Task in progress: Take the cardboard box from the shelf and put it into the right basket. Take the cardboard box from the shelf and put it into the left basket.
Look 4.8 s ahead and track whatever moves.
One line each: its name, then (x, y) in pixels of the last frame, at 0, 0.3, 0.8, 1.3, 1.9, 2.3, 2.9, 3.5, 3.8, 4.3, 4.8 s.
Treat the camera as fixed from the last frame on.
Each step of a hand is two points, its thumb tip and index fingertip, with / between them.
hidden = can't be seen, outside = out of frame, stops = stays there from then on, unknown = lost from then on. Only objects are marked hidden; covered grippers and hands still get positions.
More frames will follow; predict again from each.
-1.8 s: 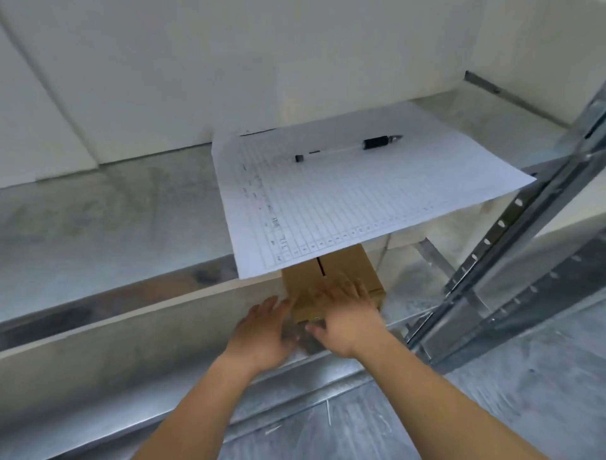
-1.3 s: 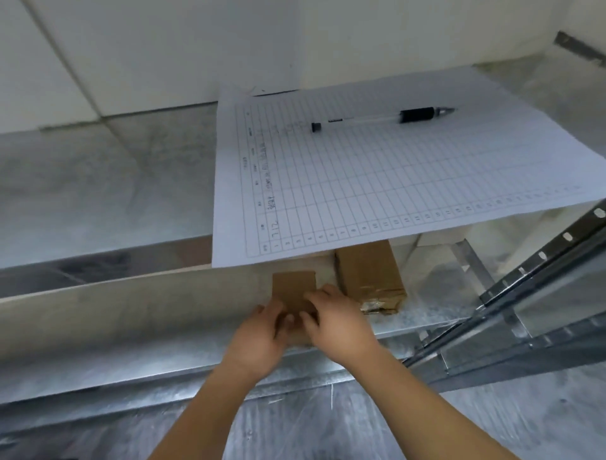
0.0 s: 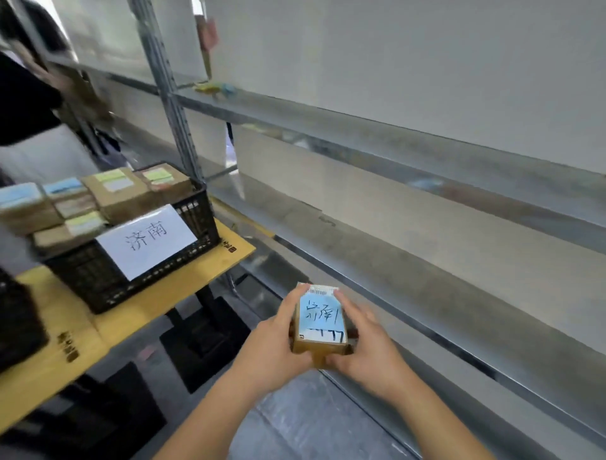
small cardboard box with blue note: (320, 324) (260, 306) (185, 258) (112, 238) (66, 213) (76, 216) (85, 210) stops
left hand: (322, 356)/(310, 282) (256, 343)/(249, 296) (194, 274)/(174, 241) (128, 248)/(109, 226) (69, 220)/(51, 199) (80, 223)/(64, 203) (93, 216)/(75, 196) (93, 208)/(72, 180) (113, 216)/(106, 187) (217, 233)/(224, 198) (392, 306)/(405, 262)
right hand: (326, 359)/(333, 291) (268, 341)/(260, 296) (199, 283)/(181, 247) (135, 252)/(111, 225) (89, 213)/(73, 184) (101, 208)/(88, 185) (107, 206)/(96, 186) (114, 200)/(113, 178) (136, 212)/(145, 193) (241, 238)/(258, 214) (412, 315)/(438, 285)

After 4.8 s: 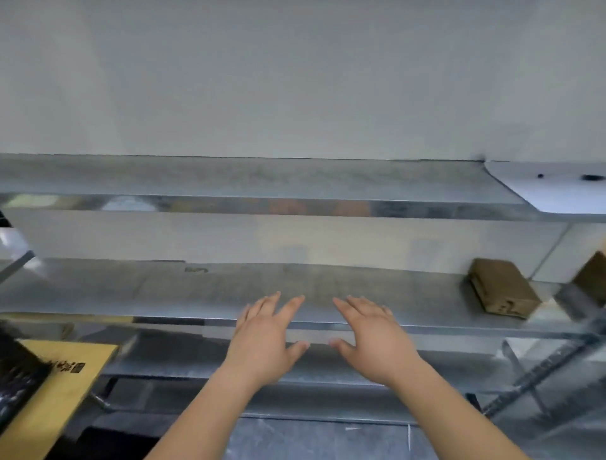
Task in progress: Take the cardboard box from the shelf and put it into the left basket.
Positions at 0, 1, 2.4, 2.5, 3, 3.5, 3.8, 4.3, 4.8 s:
cardboard box with yellow note: (503, 287) (503, 287) (477, 326) (467, 333) (333, 390) outside outside outside hidden
left hand: (311, 338)/(302, 289) (505, 300)/(501, 271) (494, 341)/(462, 287) (482, 330)/(454, 301) (339, 415)/(300, 369) outside outside unknown
right hand: (330, 335)/(335, 293) (516, 302)/(523, 280) (504, 337)/(494, 285) (482, 321)/(482, 295) (360, 384)/(345, 327) outside outside outside unknown

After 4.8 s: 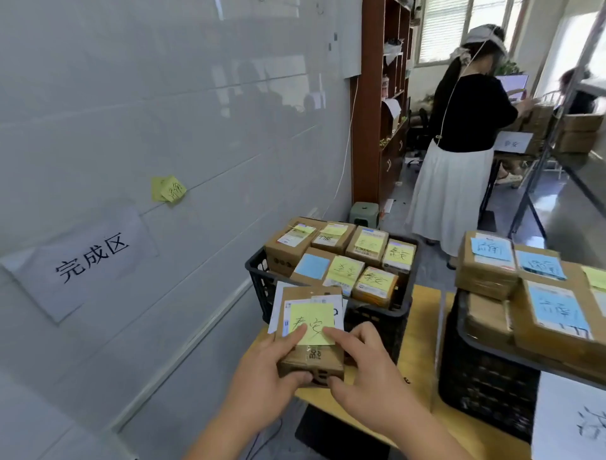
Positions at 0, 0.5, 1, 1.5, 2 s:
cardboard box with yellow note: (312, 334) (263, 226) (283, 194) (290, 210) (281, 207)
left hand: (310, 378)/(312, 327) (264, 252)/(267, 224) (282, 215)/(285, 193) (284, 230)/(290, 210) (282, 231)/(285, 200)
right hand: (327, 373)/(323, 323) (281, 258)/(280, 229) (309, 270)/(319, 253) (311, 286)/(321, 273) (307, 257)/(319, 240)

